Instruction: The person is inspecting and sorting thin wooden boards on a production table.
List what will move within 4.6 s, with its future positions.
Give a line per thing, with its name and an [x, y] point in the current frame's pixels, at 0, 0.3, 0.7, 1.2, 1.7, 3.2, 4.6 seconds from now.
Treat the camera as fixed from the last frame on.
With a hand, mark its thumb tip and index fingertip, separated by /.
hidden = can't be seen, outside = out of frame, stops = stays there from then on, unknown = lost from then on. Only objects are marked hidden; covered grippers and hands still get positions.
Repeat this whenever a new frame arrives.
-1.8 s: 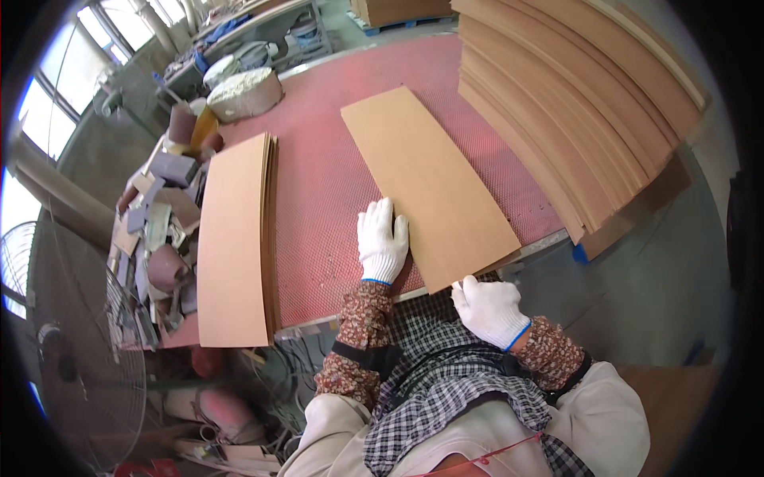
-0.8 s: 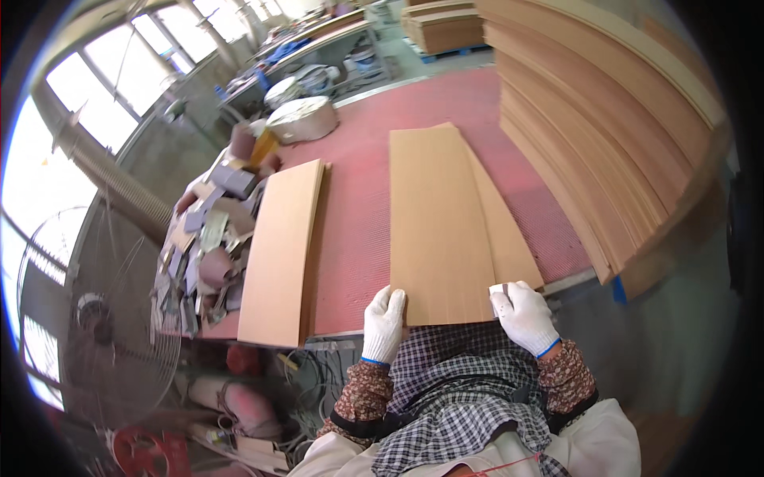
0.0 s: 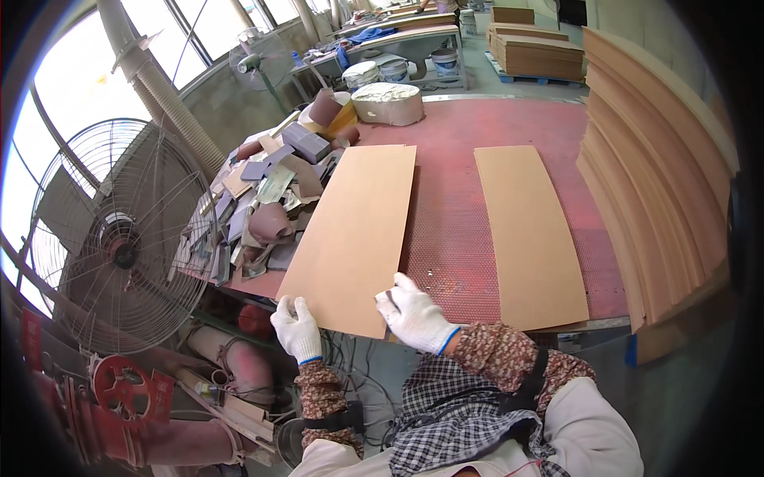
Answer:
thin wooden board: [358, 231] [351, 230] [349, 225] [349, 225] [338, 209] stops
thin wooden board: [531, 231] [531, 231] [531, 231] [531, 231] [531, 231] [516, 207] [512, 223]
small folded sandpaper piece: [386, 296] [356, 299] [347, 291] [348, 292] [519, 316] [555, 170] [543, 200]
left hand: [298, 300]/[288, 298] [288, 296]/[275, 290] [280, 287]/[277, 283] [276, 287]/[271, 284] [386, 263]/[378, 246] [493, 256]/[479, 221] [493, 261]/[480, 233]
right hand: [380, 300]/[385, 301] [352, 302]/[360, 303] [342, 296]/[351, 297] [347, 301]/[351, 295] [513, 315]/[520, 322] [551, 175]/[560, 183] [539, 198]/[549, 207]

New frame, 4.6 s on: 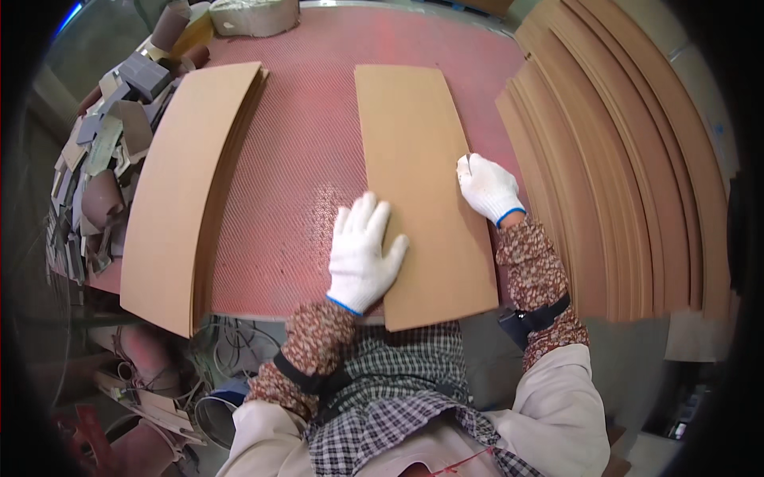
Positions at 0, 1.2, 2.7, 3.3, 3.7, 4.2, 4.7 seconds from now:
thin wooden board: [424, 185] [424, 186] [421, 183] [414, 179] [413, 182] [413, 181] [409, 172]
small folded sandpaper piece: [466, 160] [469, 292] [433, 81] [459, 241] [454, 296] [449, 290] [427, 145]
left hand: [401, 240]/[385, 203] [397, 227]/[379, 193] [402, 252]/[387, 212] [391, 217]/[376, 187] [390, 220]/[376, 191] stops
right hand: [462, 159]/[470, 167] [463, 294]/[472, 298] [430, 87]/[436, 92] [452, 245]/[463, 249] [448, 298]/[459, 307] [442, 292]/[453, 298] [423, 151]/[429, 159]

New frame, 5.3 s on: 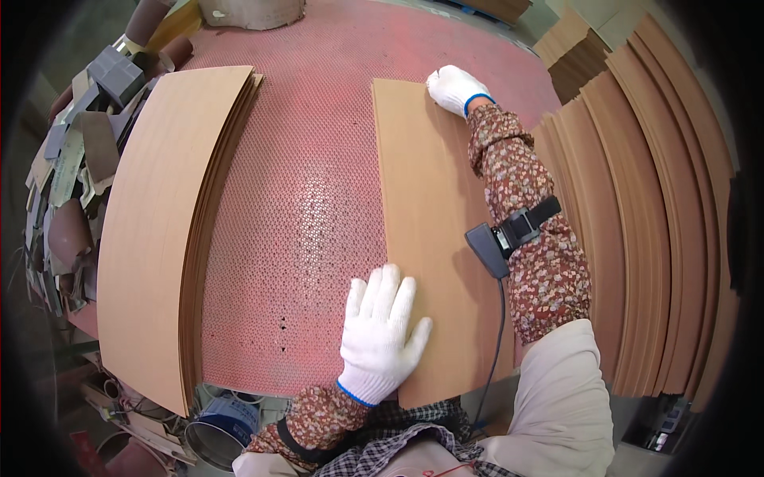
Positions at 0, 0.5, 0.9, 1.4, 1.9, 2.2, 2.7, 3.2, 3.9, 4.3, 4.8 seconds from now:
thin wooden board: [436, 227] [445, 204] [418, 204] [425, 210] [423, 211] [419, 210] [413, 197] [411, 185] [427, 180] [407, 185] [404, 203]
small folded sandpaper piece: [434, 74] [449, 84] [448, 194] [451, 328] [433, 342] [431, 334] [430, 161] [405, 47] [422, 52] [426, 189] [427, 327]
left hand: [422, 327]/[412, 281] [425, 287]/[415, 244] [397, 263]/[380, 221] [394, 252]/[381, 218] [394, 251]/[381, 218] [392, 254]/[379, 221] [395, 254]/[380, 215] [396, 285]/[379, 233] [406, 282]/[387, 228] [379, 238]/[371, 206] [371, 240]/[366, 213]
right hand: [433, 80]/[440, 87] [446, 98]/[449, 103] [441, 196]/[452, 205] [442, 332]/[454, 338] [423, 346]/[436, 354] [424, 337]/[437, 345] [418, 165]/[430, 178] [398, 54]/[409, 63] [413, 58]/[422, 68] [418, 194]/[434, 204] [417, 333]/[431, 342]

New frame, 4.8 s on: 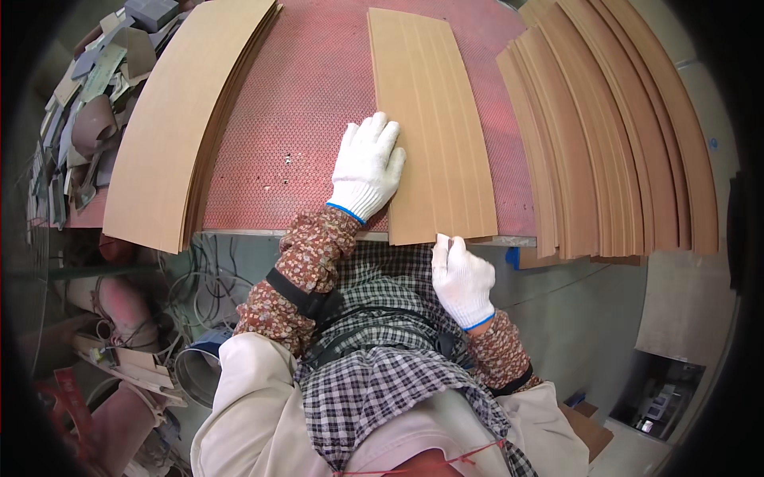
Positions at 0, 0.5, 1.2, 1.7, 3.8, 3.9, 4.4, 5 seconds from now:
thin wooden board: [432, 119] [432, 115] [436, 115] [448, 82] [454, 134] [456, 136] [472, 143] [462, 151]
small folded sandpaper piece: [445, 238] [429, 247] [430, 244] [434, 88] [437, 256] [439, 257] [496, 224] [464, 231]
left hand: [397, 151]/[394, 126] [397, 148]/[393, 126] [400, 145]/[396, 121] [414, 144]/[413, 112] [417, 161]/[416, 137] [416, 164]/[414, 141] [419, 233]/[408, 209] [355, 206]/[349, 192]
right hand: [437, 243]/[448, 254] [422, 250]/[434, 262] [424, 245]/[435, 257] [433, 91]/[439, 104] [432, 258]/[440, 268] [436, 258]/[443, 268] [492, 226]/[494, 232] [461, 238]/[455, 233]

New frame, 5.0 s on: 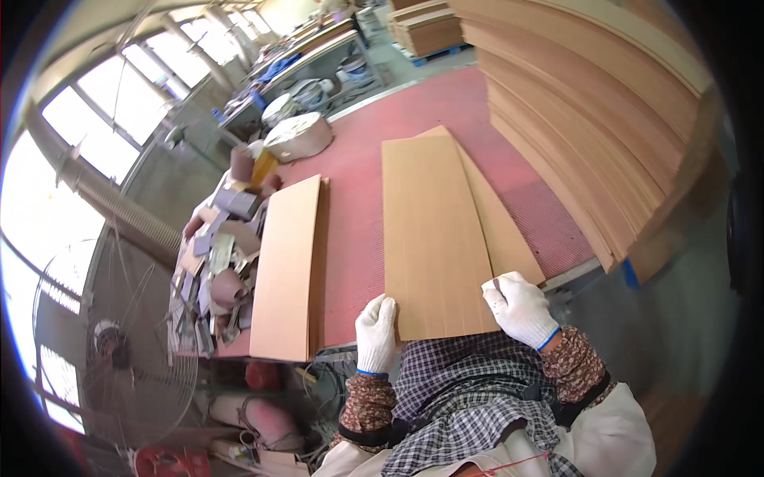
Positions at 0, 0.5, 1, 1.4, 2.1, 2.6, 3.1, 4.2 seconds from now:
thin wooden board: [436, 231] [309, 275] [285, 280] [283, 277] [291, 266] stops
thin wooden board: [505, 227] [505, 227] [505, 227] [505, 227] [505, 227] [468, 223] [463, 227] [457, 219]
small folded sandpaper piece: [491, 285] [378, 308] [325, 334] [313, 335] [343, 334] [532, 283] [541, 265] [539, 284]
left hand: [387, 301]/[391, 295] [298, 335]/[298, 331] [275, 341]/[267, 337] [265, 339]/[261, 334] [257, 336]/[243, 330] [436, 271]/[420, 251] [463, 268]/[444, 250] [464, 273]/[440, 248]
right hand: [485, 292]/[489, 291] [373, 314]/[381, 313] [320, 338]/[327, 333] [310, 341]/[318, 337] [345, 336]/[354, 333] [527, 281]/[533, 288] [535, 265]/[546, 261] [534, 286]/[547, 289]

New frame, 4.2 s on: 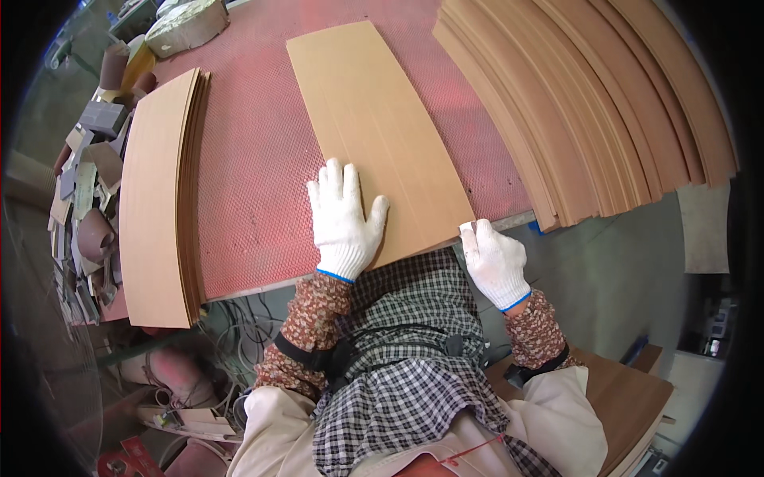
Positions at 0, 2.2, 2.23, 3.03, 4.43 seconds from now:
thin wooden board: [377, 137] [350, 147] [351, 148] [348, 145] [342, 117]
small folded sandpaper piece: [468, 227] [443, 223] [445, 229] [420, 213] [363, 40]
left hand: [379, 202]/[351, 169] [359, 203]/[331, 173] [360, 204]/[331, 173] [362, 206]/[332, 175] [383, 217]/[350, 174]
right hand: [463, 228]/[476, 234] [435, 223]/[449, 228] [438, 230]/[451, 236] [416, 215]/[429, 219] [358, 45]/[369, 49]

